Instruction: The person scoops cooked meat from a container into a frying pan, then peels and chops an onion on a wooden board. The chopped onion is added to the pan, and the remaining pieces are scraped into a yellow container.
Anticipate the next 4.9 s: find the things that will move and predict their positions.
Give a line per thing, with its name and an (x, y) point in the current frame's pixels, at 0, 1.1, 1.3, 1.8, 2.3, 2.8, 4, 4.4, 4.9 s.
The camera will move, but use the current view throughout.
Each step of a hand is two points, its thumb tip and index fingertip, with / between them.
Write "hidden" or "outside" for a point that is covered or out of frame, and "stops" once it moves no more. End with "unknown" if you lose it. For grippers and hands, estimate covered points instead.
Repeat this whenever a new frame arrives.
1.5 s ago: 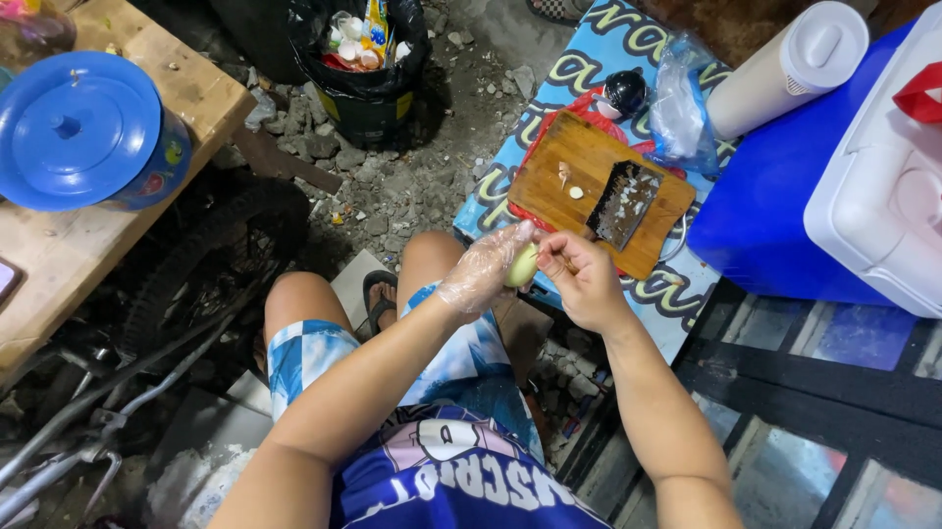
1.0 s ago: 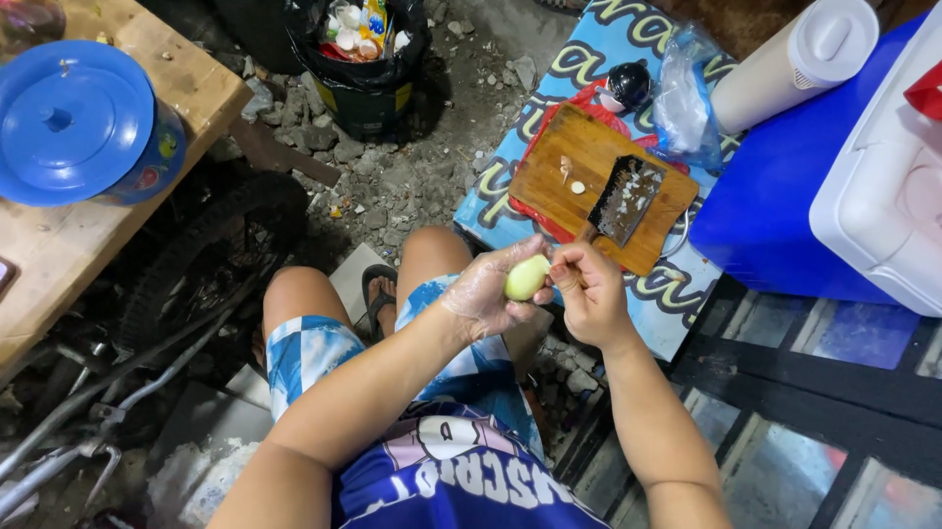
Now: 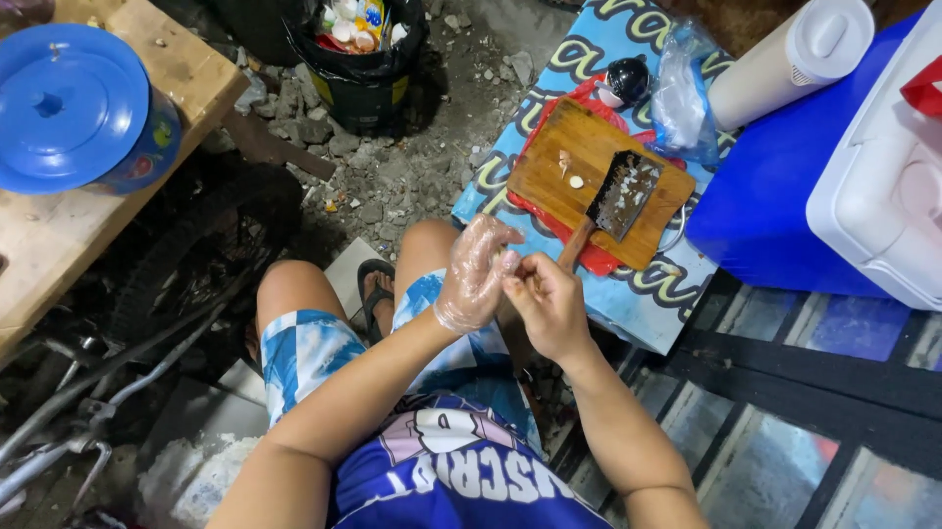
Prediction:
onion: hidden (476, 270) (469, 276) (416, 305) (441, 193) (625, 279) (625, 215) stops
pale onion peel layer: hidden hidden (507, 263) (487, 181) hidden hidden hidden hidden hidden
left hand: (510, 250)/(524, 238) (495, 267)/(489, 262) (476, 254)/(481, 239) (423, 284)/(442, 262) (448, 197)/(453, 162) (569, 171)/(578, 165) (584, 227)/(586, 205) (591, 232)/(587, 218) (596, 227)/(587, 218)
right hand: (508, 277)/(514, 287) (502, 284)/(493, 287) (520, 264)/(504, 266) (477, 164)/(485, 163) (439, 198)/(451, 176) (643, 268)/(635, 264) (615, 224)/(633, 211) (622, 221)/(637, 211) (623, 218)/(639, 211)

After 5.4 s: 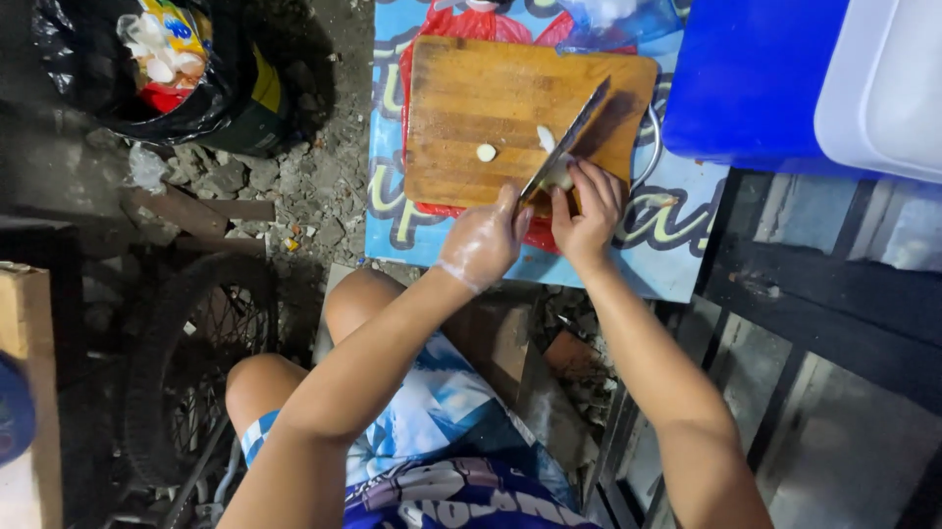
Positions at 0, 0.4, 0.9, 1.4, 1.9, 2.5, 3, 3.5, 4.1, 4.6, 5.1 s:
cleaver with wooden handle: (568, 137) (570, 133) (573, 137) (579, 133) (578, 140) (584, 143) (587, 140) (600, 140) (599, 147) (608, 138) (589, 144)
left hand: (528, 216)/(514, 204) (529, 217)/(516, 204) (531, 217)/(518, 200) (538, 209)/(524, 197) (533, 222)/(518, 209) (538, 224)/(522, 213) (541, 222)/(528, 209) (552, 214)/(539, 200) (547, 225)/(531, 212) (562, 214)/(547, 199) (545, 221)/(529, 209)
right hand: (555, 184)/(569, 168) (557, 184)/(571, 170) (561, 186)/(573, 175) (562, 184)/(573, 172) (564, 188)/(575, 179) (565, 187)/(576, 181) (564, 197)/(579, 186) stops

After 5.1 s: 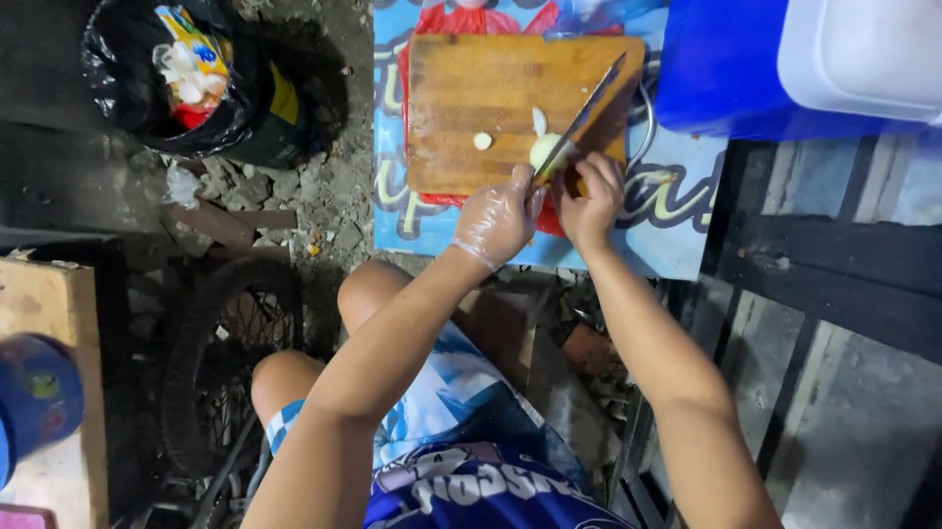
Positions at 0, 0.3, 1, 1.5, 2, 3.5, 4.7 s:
onion: (551, 153) (545, 147) (542, 150) (542, 149) (543, 147) (533, 146) (530, 141)
cleaver with wooden handle: (580, 118) (583, 119) (570, 122) (596, 107) (600, 103) (565, 121) (562, 114)
left hand: (541, 196)/(526, 186) (548, 197)/(532, 189) (545, 197)/(529, 192) (561, 185)/(546, 174) (568, 175)/(553, 169) (538, 201)/(522, 196) (534, 195)/(518, 189)
right hand: (558, 167)/(574, 166) (568, 170)/(578, 161) (574, 163)/(583, 157) (580, 168)/(586, 160) (579, 165)/(586, 159) (560, 170)/(576, 156) (559, 161)/(561, 160)

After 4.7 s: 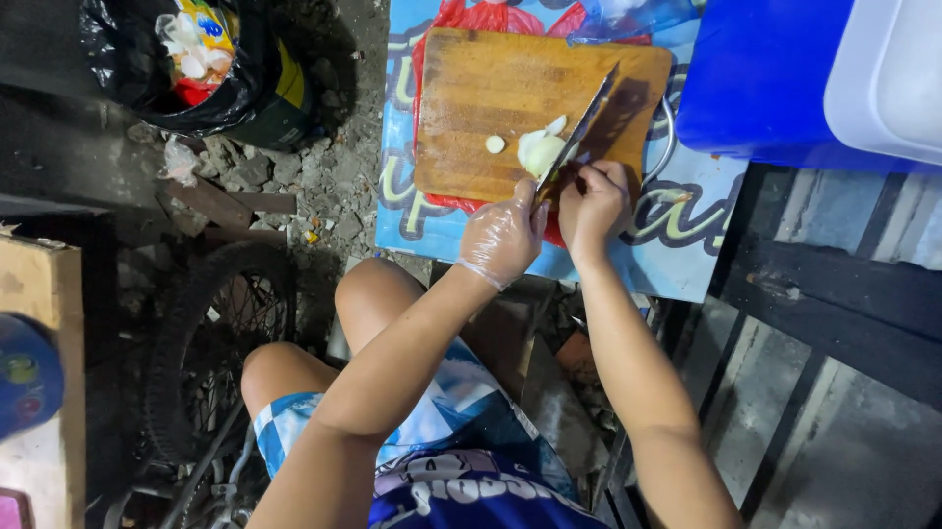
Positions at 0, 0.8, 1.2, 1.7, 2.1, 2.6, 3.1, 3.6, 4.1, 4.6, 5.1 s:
onion: (543, 151) (508, 168) (529, 165) (553, 162) (559, 148) (556, 128) (567, 122) (577, 123) (581, 128) (607, 138) (607, 138)
cleaver with wooden handle: (580, 129) (479, 127) (476, 144) (556, 138) (560, 132) (592, 119) (610, 106) (608, 108) (610, 112) (595, 103) (602, 122)
left hand: (545, 210)/(528, 202) (461, 206)/(450, 199) (466, 219)/(453, 216) (527, 215)/(511, 203) (532, 210)/(515, 201) (527, 200)/(525, 182) (555, 181)/(538, 176) (560, 185)/(543, 174) (568, 191)/(545, 177) (555, 173)/(544, 152) (562, 195)/(556, 179)
right hand: (571, 174)/(574, 174) (568, 193)/(512, 160) (555, 150)/(558, 133) (555, 176)/(579, 126) (566, 165)/(582, 134) (575, 156)/(578, 146) (578, 161)/(585, 149) (582, 164)/(582, 161) (578, 170)/(584, 160) (573, 166)/(579, 158) (578, 177)/(580, 174)

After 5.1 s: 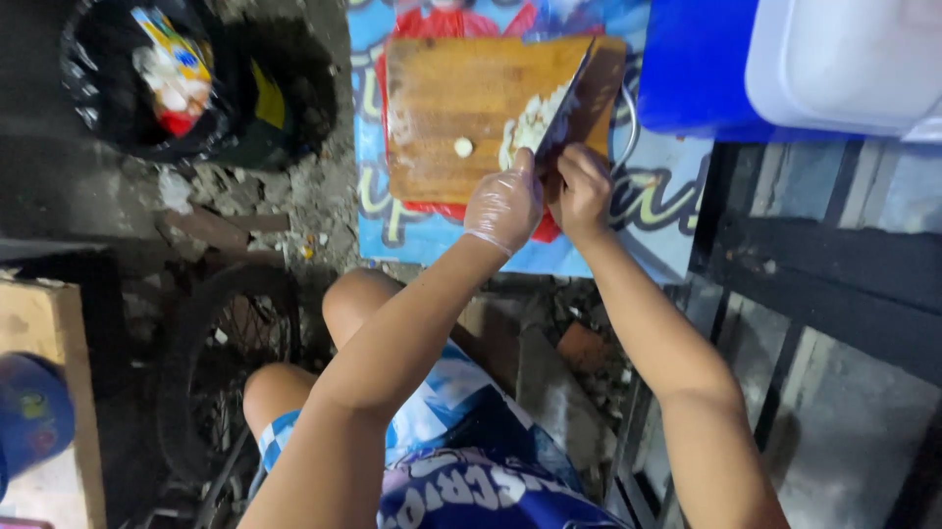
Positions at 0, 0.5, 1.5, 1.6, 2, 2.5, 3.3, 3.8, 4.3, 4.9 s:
cleaver with wooden handle: (565, 106) (569, 103) (577, 92) (576, 90) (579, 87) (585, 100) (567, 100) (587, 106) (556, 121) (568, 109)
left hand: (534, 182)/(527, 167) (536, 176)/(529, 165) (539, 159)/(533, 143) (548, 164)/(535, 148) (536, 165)/(536, 146) (544, 174)/(537, 152) (522, 149)/(515, 133) (541, 179)/(533, 156) (494, 170)/(491, 149) (511, 158)/(517, 131)
right hand: (550, 162)/(552, 159) (563, 161)/(560, 165) (564, 161)/(549, 172) (556, 156)/(551, 170) (565, 147)/(556, 171) (579, 148)/(582, 178) (541, 160)/(552, 156) (548, 184)/(559, 177) (530, 173)/(544, 174) (520, 174)/(542, 179)

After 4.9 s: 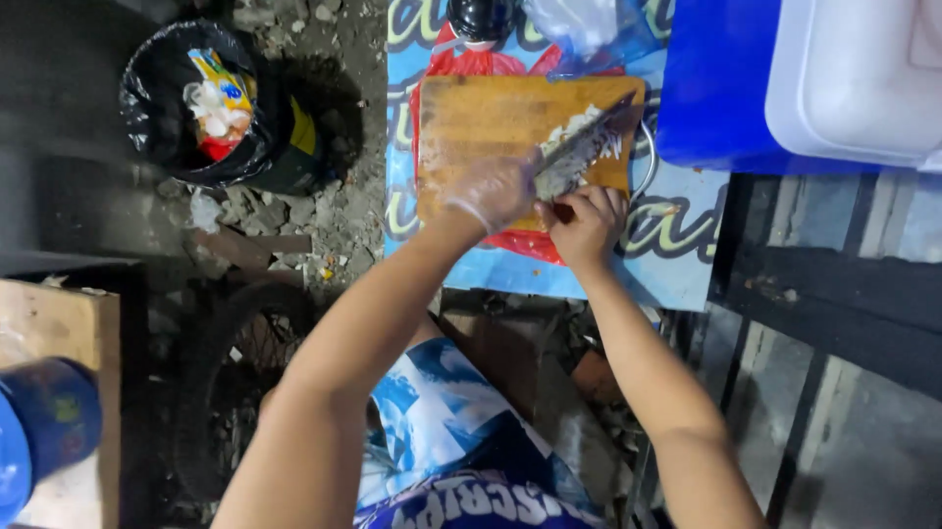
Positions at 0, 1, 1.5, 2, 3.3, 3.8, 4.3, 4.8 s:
onion: (575, 143) (575, 143) (575, 143) (565, 154) (524, 160) (504, 166) (502, 173) (414, 288)
cleaver with wooden handle: (583, 143) (583, 135) (562, 144) (568, 133) (503, 169) (517, 168) (516, 167) (483, 209)
left hand: (527, 187)/(533, 161) (537, 189)/(534, 177) (514, 191)/(512, 179) (526, 188)/(521, 174) (497, 214)/(498, 224) (517, 219)/(515, 231) (505, 216)/(502, 231) (473, 268)/(472, 279)
right hand: (537, 202)/(558, 207) (548, 190)/(568, 196) (610, 172)/(608, 149) (591, 153)/(598, 121) (566, 147)/(570, 107) (633, 152)/(613, 102) (616, 155)/(595, 113) (571, 144)/(524, 130)

